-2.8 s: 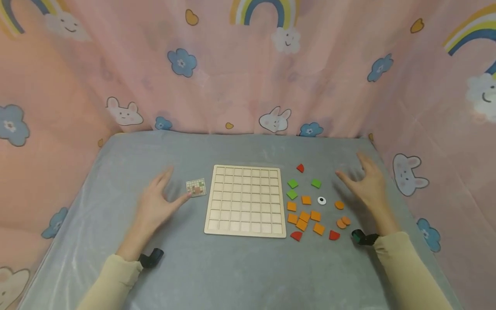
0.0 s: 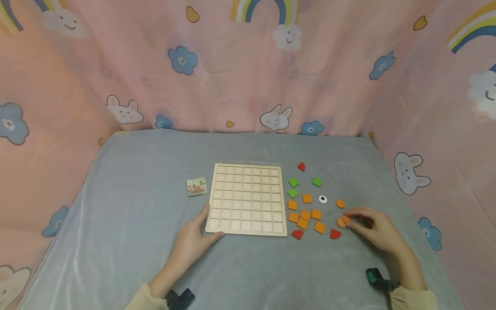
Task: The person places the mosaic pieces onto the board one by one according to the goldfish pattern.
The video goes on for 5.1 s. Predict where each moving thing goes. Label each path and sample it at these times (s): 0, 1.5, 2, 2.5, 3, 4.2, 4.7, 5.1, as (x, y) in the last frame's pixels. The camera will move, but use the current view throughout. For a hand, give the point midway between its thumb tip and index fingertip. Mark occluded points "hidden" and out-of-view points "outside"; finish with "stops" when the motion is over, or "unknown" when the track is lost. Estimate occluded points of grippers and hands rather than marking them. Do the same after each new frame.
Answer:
salmon-orange rounded mosaic piece: (346, 220) (306, 184) (271, 177) (246, 175) (227, 179) (219, 184) stops
right hand: (350, 219) (311, 185) (277, 178) (252, 176) (234, 178) (225, 183) stops

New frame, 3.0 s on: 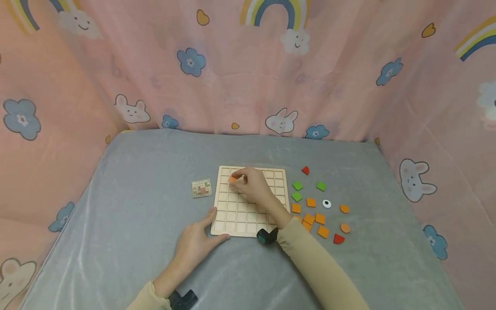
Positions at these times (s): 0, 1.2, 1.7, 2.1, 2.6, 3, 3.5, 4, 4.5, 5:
salmon-orange rounded mosaic piece: (232, 180) (224, 185) stops
right hand: (238, 179) (229, 184) (229, 184) (229, 185) (238, 179) (269, 182) (309, 191) (354, 200) (356, 219) (352, 228)

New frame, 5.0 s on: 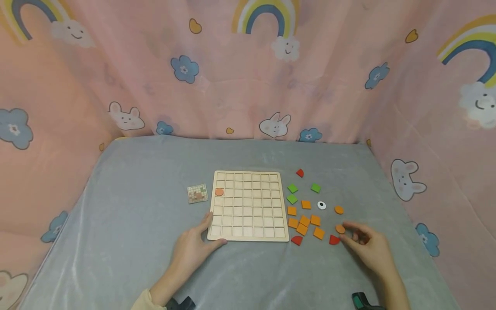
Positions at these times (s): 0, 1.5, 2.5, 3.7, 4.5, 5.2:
salmon-orange rounded mosaic piece: (340, 229) (342, 230) (315, 202) (245, 197) (220, 208) (217, 210)
right hand: (346, 229) (347, 228) (318, 202) (250, 197) (226, 206) (223, 208)

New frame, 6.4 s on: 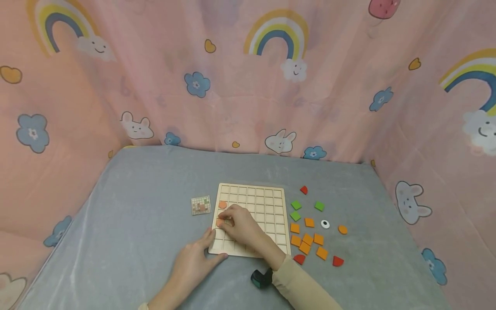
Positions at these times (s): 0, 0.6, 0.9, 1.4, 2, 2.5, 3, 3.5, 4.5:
right hand: (226, 219) (228, 216) (236, 215) (255, 212) (288, 211) (328, 212) (352, 217) (351, 228) (349, 229)

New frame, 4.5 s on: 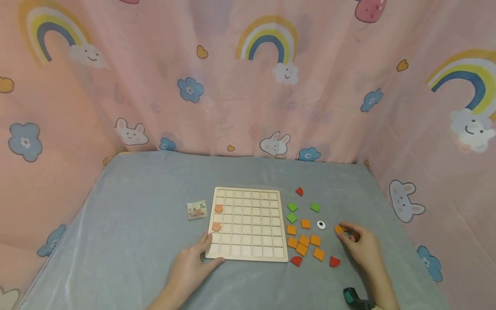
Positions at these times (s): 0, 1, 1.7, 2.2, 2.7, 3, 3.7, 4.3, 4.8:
bright orange rounded mosaic piece: (339, 229) (332, 223) (304, 214) (272, 212) (240, 226) (232, 233) (229, 238) stops
right hand: (345, 229) (336, 223) (309, 213) (276, 213) (246, 226) (238, 232) (234, 236) stops

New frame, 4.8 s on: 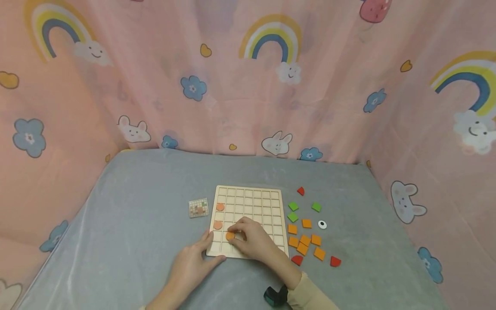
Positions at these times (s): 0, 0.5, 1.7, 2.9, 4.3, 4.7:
right hand: (235, 234) (234, 234) (256, 221) (334, 208) (337, 260) (337, 259)

